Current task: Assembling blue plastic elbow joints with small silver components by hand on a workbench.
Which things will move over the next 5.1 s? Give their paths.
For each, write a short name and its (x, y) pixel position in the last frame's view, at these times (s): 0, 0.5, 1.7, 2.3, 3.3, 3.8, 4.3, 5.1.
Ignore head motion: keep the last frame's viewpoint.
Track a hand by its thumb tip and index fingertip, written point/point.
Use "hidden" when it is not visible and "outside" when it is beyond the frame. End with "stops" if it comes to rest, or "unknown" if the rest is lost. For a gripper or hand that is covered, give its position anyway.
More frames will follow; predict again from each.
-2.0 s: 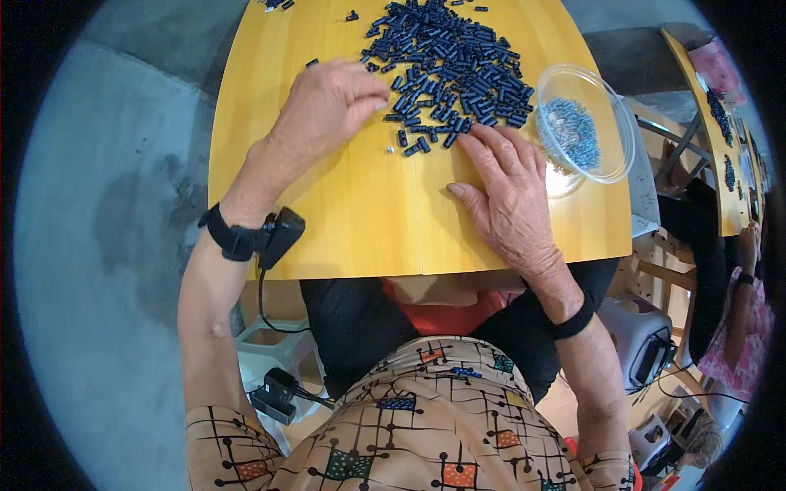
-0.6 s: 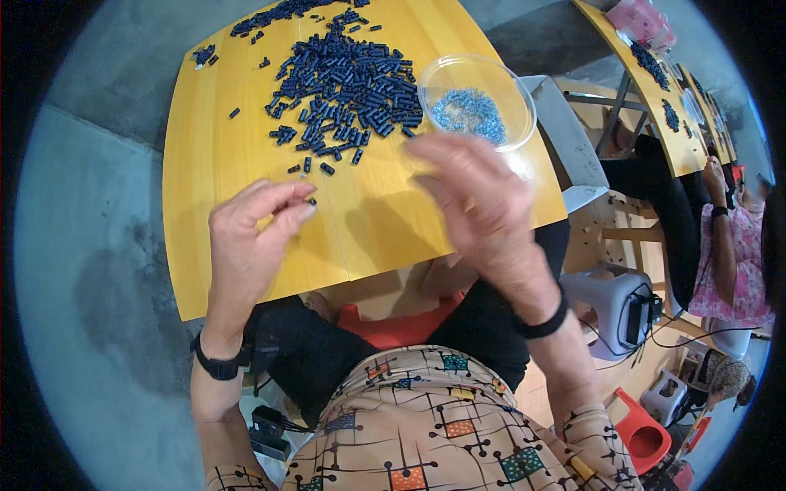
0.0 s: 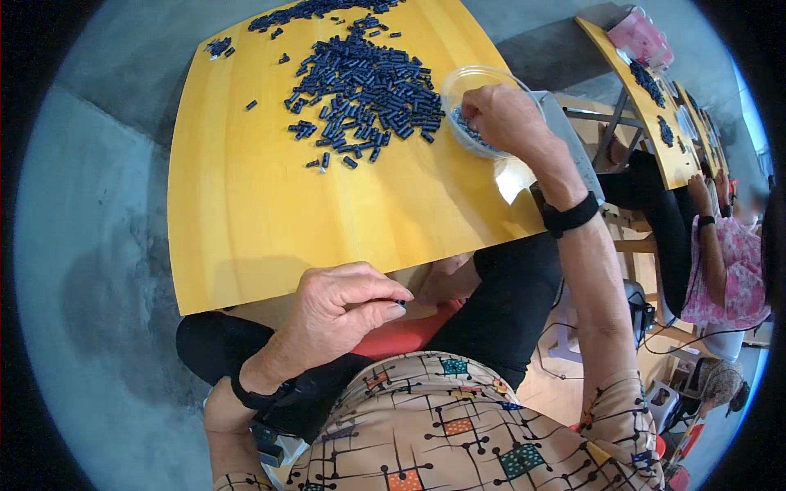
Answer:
dark blue plastic joint piece: (400, 303) (354, 247) (352, 201) (358, 213) (362, 217) (371, 226) (378, 239) (364, 231)
small silver component: hidden (484, 102) (415, 200) (393, 228) (392, 225) (387, 226) (387, 240) hidden
left hand: (397, 306)/(404, 296) (351, 253)/(361, 240) (336, 201)/(351, 185) (339, 210)/(355, 197) (350, 215)/(366, 199) (361, 233)/(364, 214) (367, 237)/(368, 224) (349, 228)/(355, 215)
right hand: (475, 113)/(473, 113) (493, 99)/(491, 101) (427, 189)/(413, 189) (398, 226)/(381, 215) (403, 223)/(393, 214) (400, 223)/(388, 218) (397, 238)/(389, 231) (399, 240)/(384, 229)

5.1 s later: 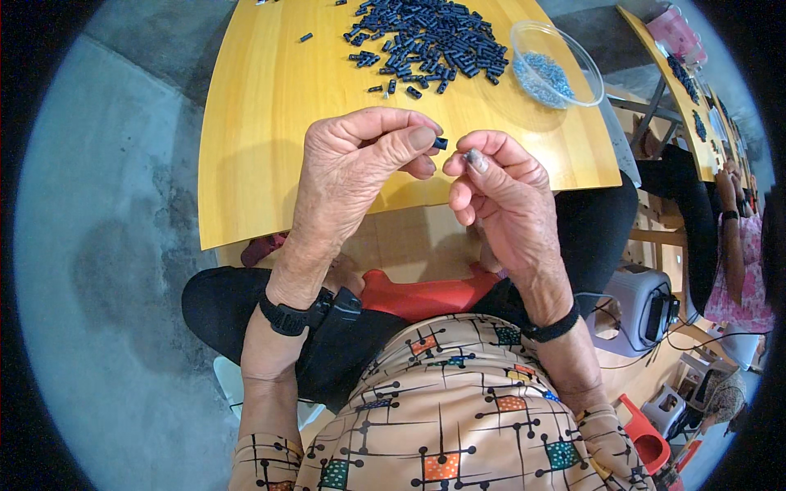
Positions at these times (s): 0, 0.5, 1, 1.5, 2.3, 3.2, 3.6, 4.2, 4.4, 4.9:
dark blue plastic joint piece: (438, 144) (450, 155) (455, 165) (458, 169) (428, 156) (322, 96) (338, 101) (356, 126) (371, 127) (349, 118)
dark blue plastic joint piece: (414, 92) (414, 92) (414, 92) (414, 92) (414, 92) (414, 92) (412, 92) (397, 132) (418, 114) (417, 84)
left hand: (425, 136)/(428, 128) (433, 148)/(437, 140) (440, 155)/(444, 145) (440, 160)/(441, 143) (408, 145)/(413, 129) (302, 98)/(320, 84) (325, 109)/(337, 93) (343, 134)/(350, 110) (361, 136)/(366, 114) (341, 124)/(346, 113)
right hand: (477, 155)/(460, 145) (472, 158)/(463, 145) (462, 175)/(465, 158) (476, 172)/(463, 162) (448, 150)/(435, 148) (438, 96)/(435, 77) (427, 96)/(428, 87) (409, 132)/(406, 126) (425, 120)/(423, 114) (426, 84)/(429, 75)

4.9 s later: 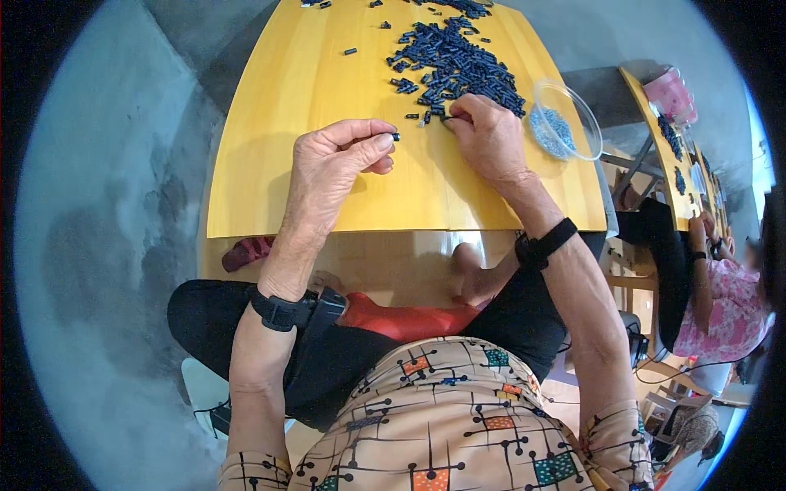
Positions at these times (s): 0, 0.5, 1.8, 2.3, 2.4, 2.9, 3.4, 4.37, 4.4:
dark blue plastic joint piece: (393, 136) (383, 129) (454, 178) (470, 201) (471, 200) (470, 209) (472, 209) (467, 202) (467, 202)
dark blue plastic joint piece: (447, 119) hidden (480, 131) stops
dark blue plastic joint piece: (413, 117) hidden (490, 198) (489, 210) (489, 209) (482, 216) (478, 216) stops
left hand: (386, 140)/(390, 131) (375, 131)/(380, 125) (444, 179)/(448, 160) (462, 201)/(468, 187) (462, 201)/(469, 187) (460, 208)/(468, 196) (462, 208)/(469, 199) (459, 207)/(464, 194) (459, 207)/(464, 194)
right hand: (456, 120)/(459, 113) (424, 117)/(427, 105) (510, 191)/(494, 187) (508, 205)/(493, 203) (507, 204)/(492, 203) (490, 215)/(487, 214) (478, 215)/(483, 213) (479, 220)/(474, 213) (479, 219)/(474, 213)

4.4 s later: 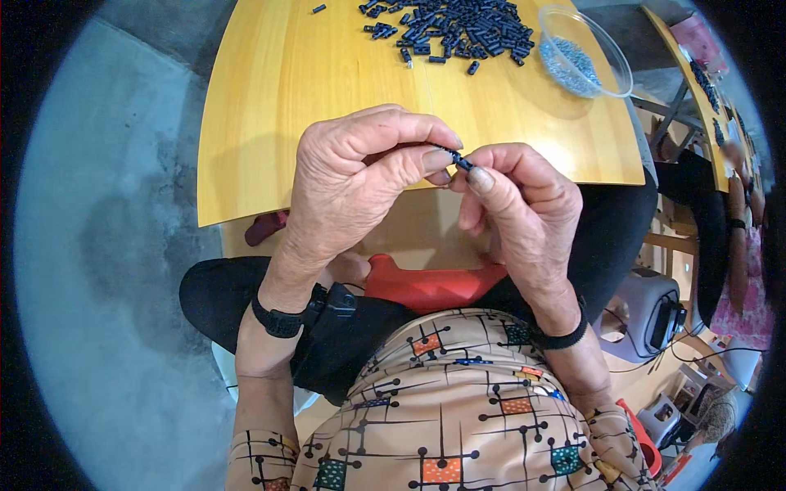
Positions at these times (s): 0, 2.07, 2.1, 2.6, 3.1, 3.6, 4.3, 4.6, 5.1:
dark blue plastic joint piece: (451, 155) (464, 167) (465, 170) (477, 179) (477, 173) (515, 207) (509, 167) (506, 152) (513, 155)
dark blue plastic joint piece: (464, 163) (468, 181) (468, 182) (476, 183) (479, 179) hidden hidden hidden hidden
left hand: (442, 161)/(446, 144) (449, 158)/(462, 158) (450, 159)/(463, 161) (463, 159)/(476, 167) (462, 155)/(478, 159) (500, 200)/(510, 200) (482, 150)/(500, 162) (484, 136)/(495, 161) (492, 162)/(505, 166)
right hand: (469, 175)/(465, 167) (460, 199)/(461, 149) (460, 198)/(460, 149) (465, 190)/(465, 145) (461, 210)/(459, 131) (494, 270)/(466, 185) (511, 162)/(458, 160) (505, 155)/(454, 146) (499, 170)/(473, 168)

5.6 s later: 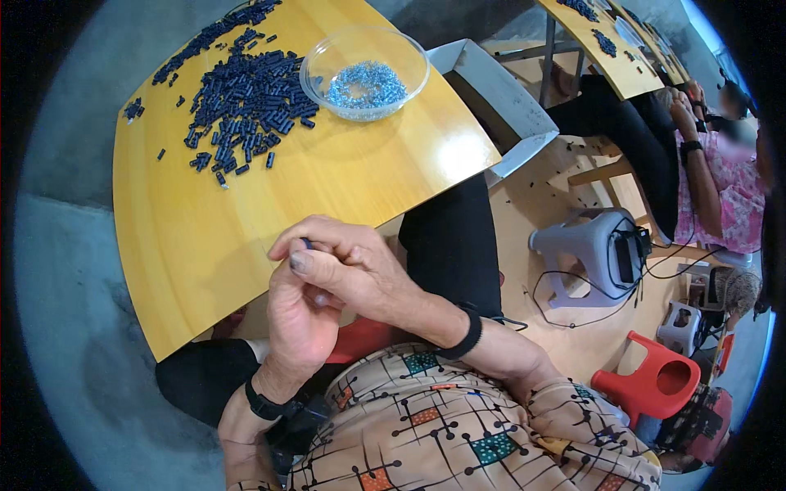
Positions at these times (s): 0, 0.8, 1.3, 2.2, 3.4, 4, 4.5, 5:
left hand: (289, 248)/(312, 247) (212, 185)/(211, 170) (220, 181)/(217, 163) (233, 191)/(229, 186) (190, 203)/(195, 197) (194, 201)/(200, 194) (188, 201)/(196, 196) (184, 199)/(193, 194)
right hand: (297, 265)/(290, 261) (517, 87)/(520, 75) (360, 194)/(336, 166) (302, 191)/(280, 171) (277, 143)/(265, 127) (262, 173)/(247, 154) (247, 144)/(240, 138) (235, 127)/(239, 124)

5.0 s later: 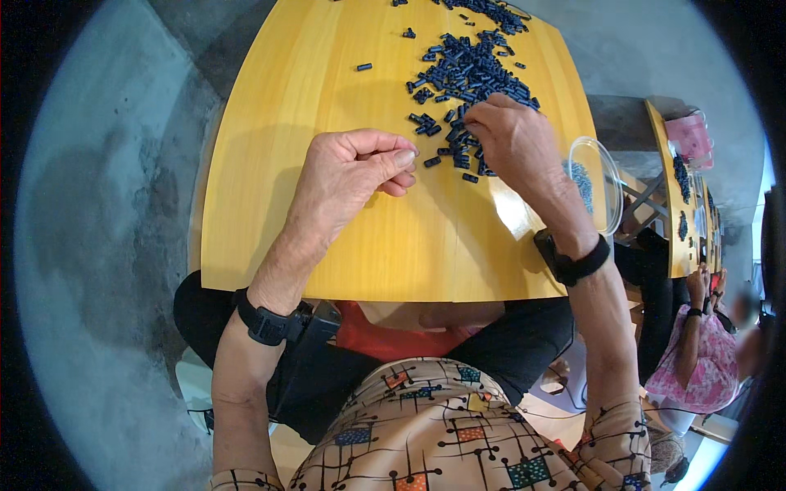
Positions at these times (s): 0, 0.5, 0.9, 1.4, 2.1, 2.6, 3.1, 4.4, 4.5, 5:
small silver component: hidden hidden hidden (480, 237) (511, 248) (520, 236) (507, 274) (494, 261) (494, 262) (494, 271)
dark blue plastic joint piece: (432, 162) (432, 162) (432, 162) (432, 162) hidden hidden (459, 239) (475, 242) (474, 243) (464, 242)
left hand: (411, 154)/(411, 152) (402, 166)/(401, 162) (405, 170)/(405, 164) (475, 231)/(479, 224) (434, 169)/(439, 148) (427, 186)/(422, 175) (467, 228)/(473, 227) (471, 227)/(478, 228) (470, 228)/(476, 229) (470, 233)/(475, 223)
right hand: (479, 126)/(481, 126) (474, 124)/(478, 120) (493, 206)/(500, 200) (482, 249)/(490, 227) (544, 263)/(550, 251) (520, 243)/(523, 238) (510, 272)/(497, 258) (505, 257)/(491, 250) (505, 258)/(491, 251) (506, 267)/(492, 260)

